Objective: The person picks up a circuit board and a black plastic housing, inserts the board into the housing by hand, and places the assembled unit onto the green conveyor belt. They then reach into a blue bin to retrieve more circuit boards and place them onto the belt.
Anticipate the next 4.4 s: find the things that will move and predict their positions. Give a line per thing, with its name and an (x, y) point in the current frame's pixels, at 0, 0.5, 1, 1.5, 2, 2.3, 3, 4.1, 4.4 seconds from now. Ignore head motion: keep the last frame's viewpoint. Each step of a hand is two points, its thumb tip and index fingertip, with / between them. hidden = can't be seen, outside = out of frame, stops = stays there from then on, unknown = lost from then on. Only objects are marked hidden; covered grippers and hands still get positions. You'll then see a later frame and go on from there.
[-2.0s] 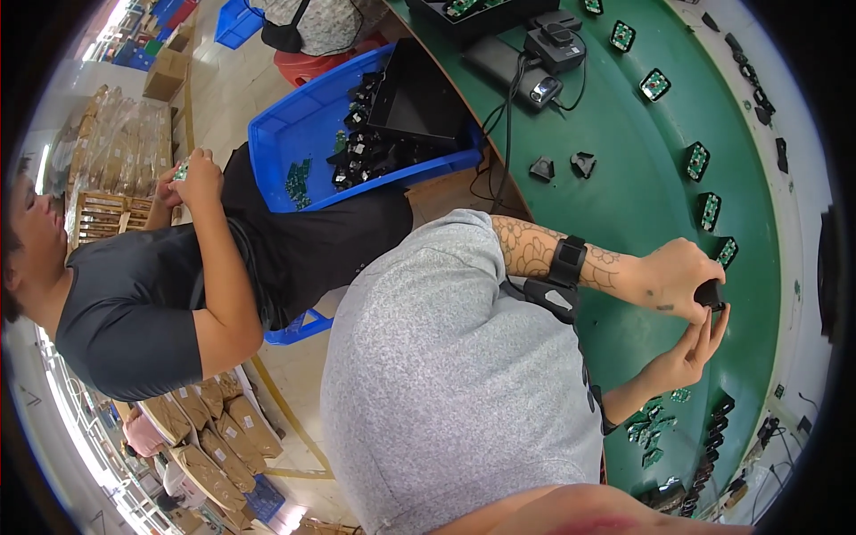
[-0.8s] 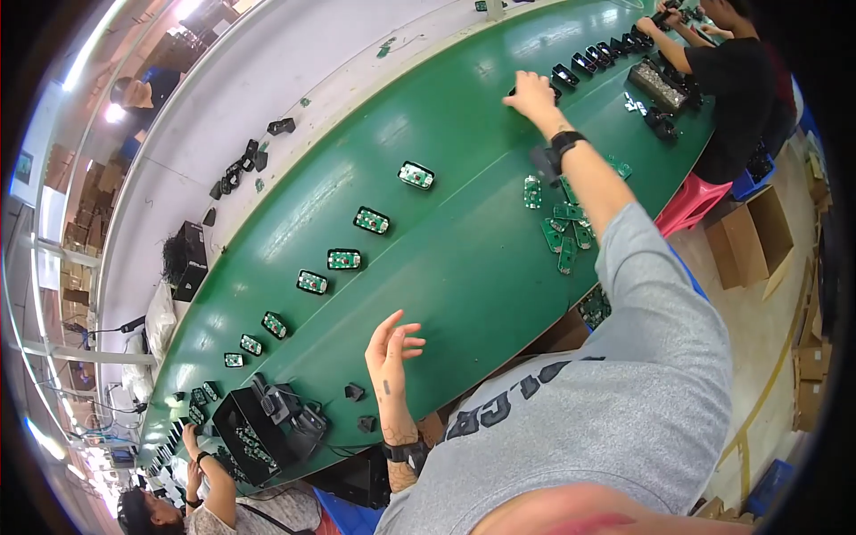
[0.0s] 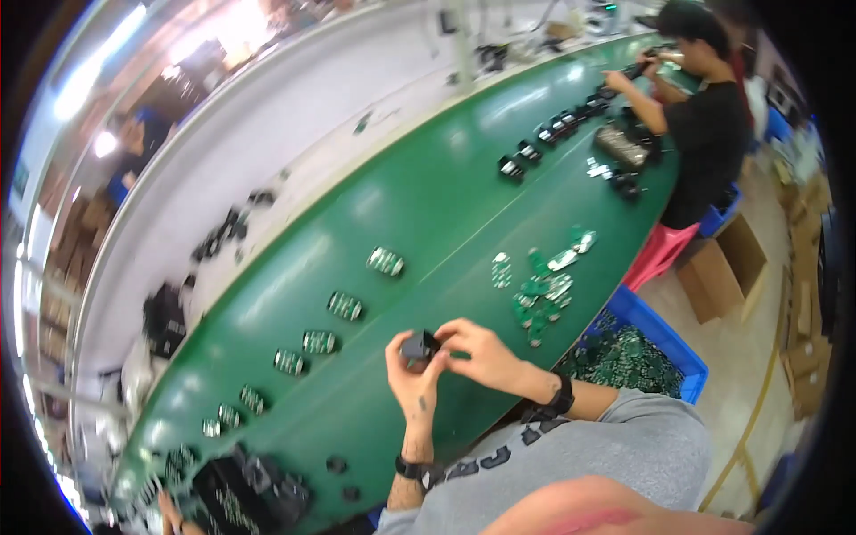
black plastic housing: (419, 349) (432, 360) (437, 361) (433, 369) (393, 369) (385, 359) stops
green circuit board: (502, 270) (508, 264) (498, 275) (472, 300) (485, 289) stops
handful of green circuit boards: hidden hidden hidden hidden hidden hidden (606, 386) (643, 349) (683, 275)
left hand: (445, 351)/(413, 332) (413, 350)/(434, 339) (419, 360)/(428, 332) (412, 368)/(425, 344) (384, 367)/(368, 353) (474, 382)/(472, 364) (599, 362)/(579, 351) (652, 348)/(647, 338) (686, 292)/(674, 257)
right hand: (446, 362)/(446, 352) (498, 284)/(498, 265) (490, 292)/(490, 263) (494, 303)/(466, 296) (663, 304)/(661, 299) (648, 377)/(666, 376) (639, 371)/(654, 370) (659, 348)/(662, 340) (692, 294)/(692, 270)

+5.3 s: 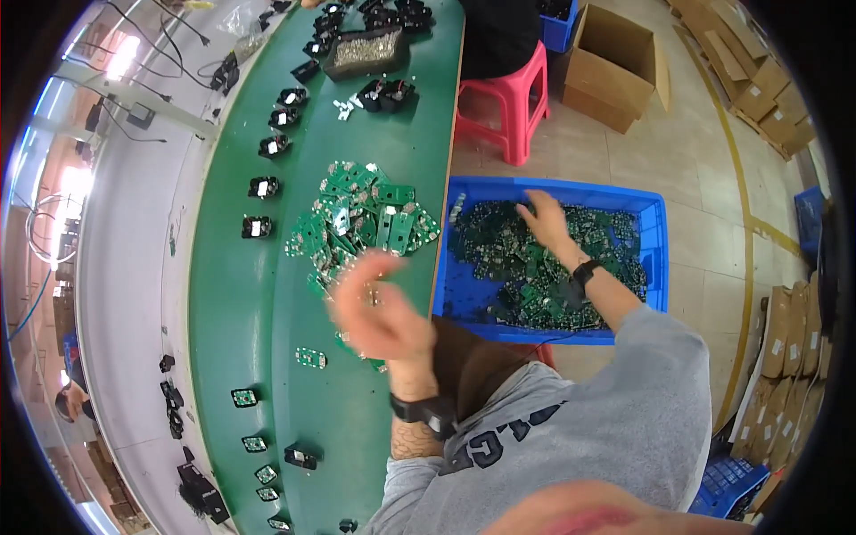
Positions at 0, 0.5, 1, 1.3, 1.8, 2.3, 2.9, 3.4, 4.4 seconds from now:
black plastic housing: (301, 456) (301, 456) (301, 456) (301, 456) (301, 456) (301, 456) (301, 456) (301, 456) (304, 438)
handful of green circuit boards: hidden (523, 262) (517, 263) (520, 278) (531, 270) (568, 200) (348, 119) (365, 149) hidden
left hand: (397, 273)/(381, 261) (498, 261)/(476, 253) (499, 247)/(487, 237) (509, 267)/(494, 261) (517, 260)/(513, 266) (574, 224)/(557, 204) (346, 129)/(319, 135) (330, 165)/(296, 157) (301, 431)/(295, 426)
right hand: (529, 202)/(533, 189) (546, 246)/(550, 226) (525, 255)/(528, 233) (535, 259)/(537, 239) (529, 277)/(534, 264) (580, 232)/(564, 218) (357, 134)/(360, 139) (384, 134)/(385, 118) (337, 234)/(332, 199)

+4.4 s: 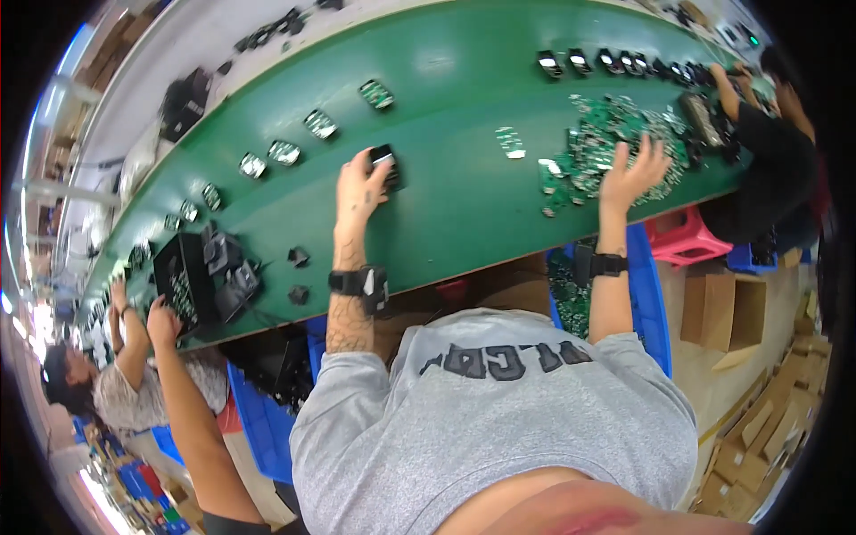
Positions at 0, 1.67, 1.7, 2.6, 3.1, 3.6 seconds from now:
black plastic housing: (385, 167) (422, 156) (421, 156) (439, 159) (447, 161) (393, 183)
green circuit board: (510, 142) (444, 157) (444, 157) (440, 164) (449, 165) (393, 187)
left hand: (388, 161)/(379, 153) (419, 150)/(415, 143) (419, 150)/(415, 143) (442, 173)/(431, 133) (448, 175)/(437, 131) (398, 197)/(383, 170)
right hand: (621, 145)/(641, 136) (444, 185)/(444, 139) (445, 183)/(443, 138) (455, 154)/(449, 128) (448, 155)/(443, 140) (466, 133)/(448, 103)

